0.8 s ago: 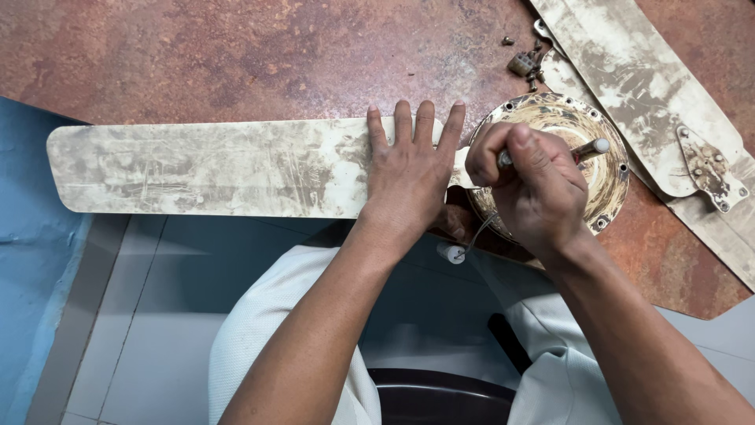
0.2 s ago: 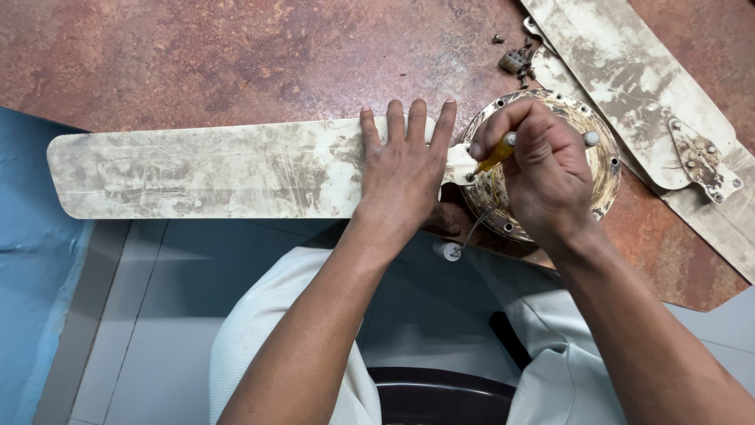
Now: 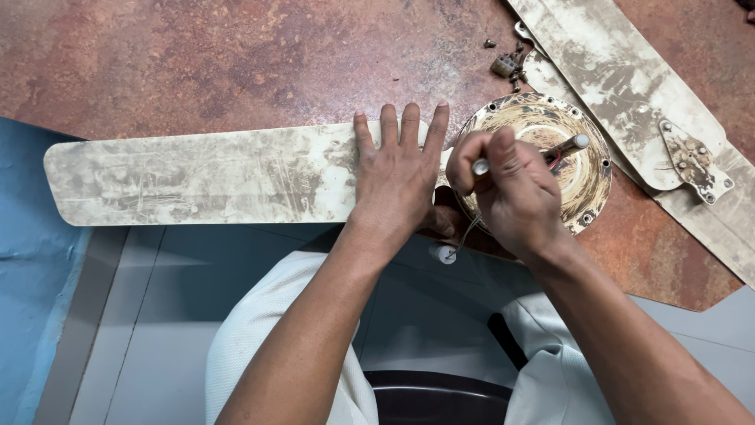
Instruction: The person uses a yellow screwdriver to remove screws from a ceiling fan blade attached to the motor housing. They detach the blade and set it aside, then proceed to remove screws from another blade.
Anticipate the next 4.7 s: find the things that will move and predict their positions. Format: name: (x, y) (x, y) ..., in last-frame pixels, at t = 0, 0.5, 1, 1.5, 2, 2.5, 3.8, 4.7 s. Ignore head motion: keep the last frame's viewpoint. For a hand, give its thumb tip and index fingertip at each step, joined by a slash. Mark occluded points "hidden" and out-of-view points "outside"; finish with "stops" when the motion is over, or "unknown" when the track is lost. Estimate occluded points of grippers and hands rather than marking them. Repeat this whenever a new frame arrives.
yellow screwdriver: (480, 168) (495, 159) (480, 162) (495, 154) (485, 147) (491, 145) (497, 157) (495, 156)
left hand: (406, 181)/(440, 104) (410, 179)/(440, 104) (416, 182)/(441, 107) (449, 238)/(437, 109) (416, 176)/(448, 88) (420, 179)/(441, 96) (451, 236)/(438, 103) (455, 236)/(444, 103)
right hand: (513, 134)/(468, 189) (530, 130)/(494, 155) (495, 145)/(479, 149) (513, 140)/(518, 139) (494, 136)/(500, 125) (497, 132)/(510, 120) (497, 154)/(525, 158) (498, 152)/(523, 152)

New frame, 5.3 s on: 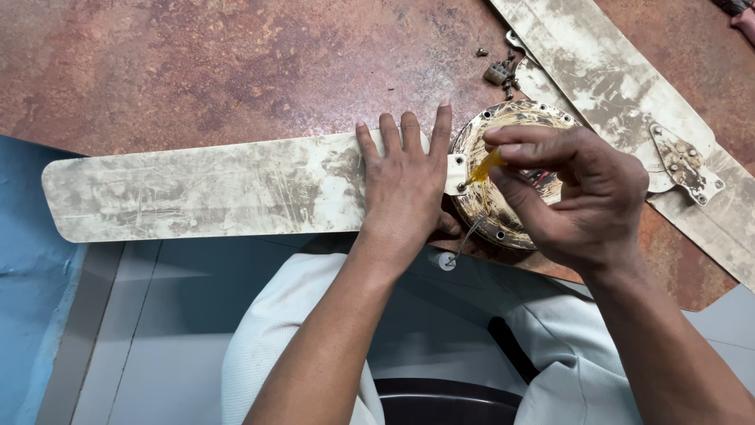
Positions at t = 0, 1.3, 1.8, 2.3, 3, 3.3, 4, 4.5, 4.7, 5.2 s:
yellow screwdriver: (487, 164) (501, 157) (495, 160) (496, 160) (486, 161) (489, 161) (490, 168) (497, 160) (487, 164) (500, 155)
left hand: (437, 207)/(442, 101) (453, 226)/(432, 119) (448, 218)/(434, 113) (452, 224)/(435, 114) (457, 229)/(434, 116) (461, 233)/(435, 112) (458, 235)/(434, 121) (456, 229)/(435, 122) (454, 224)/(434, 120) (468, 234)/(438, 106)
right hand: (498, 171)/(518, 161) (483, 171)/(532, 152) (479, 175)/(523, 158) (482, 169)/(528, 157) (488, 167)/(515, 160) (476, 177)/(508, 160) (472, 178)/(516, 160) (479, 167)/(520, 155) (494, 164)/(513, 157) (488, 161)/(526, 133)

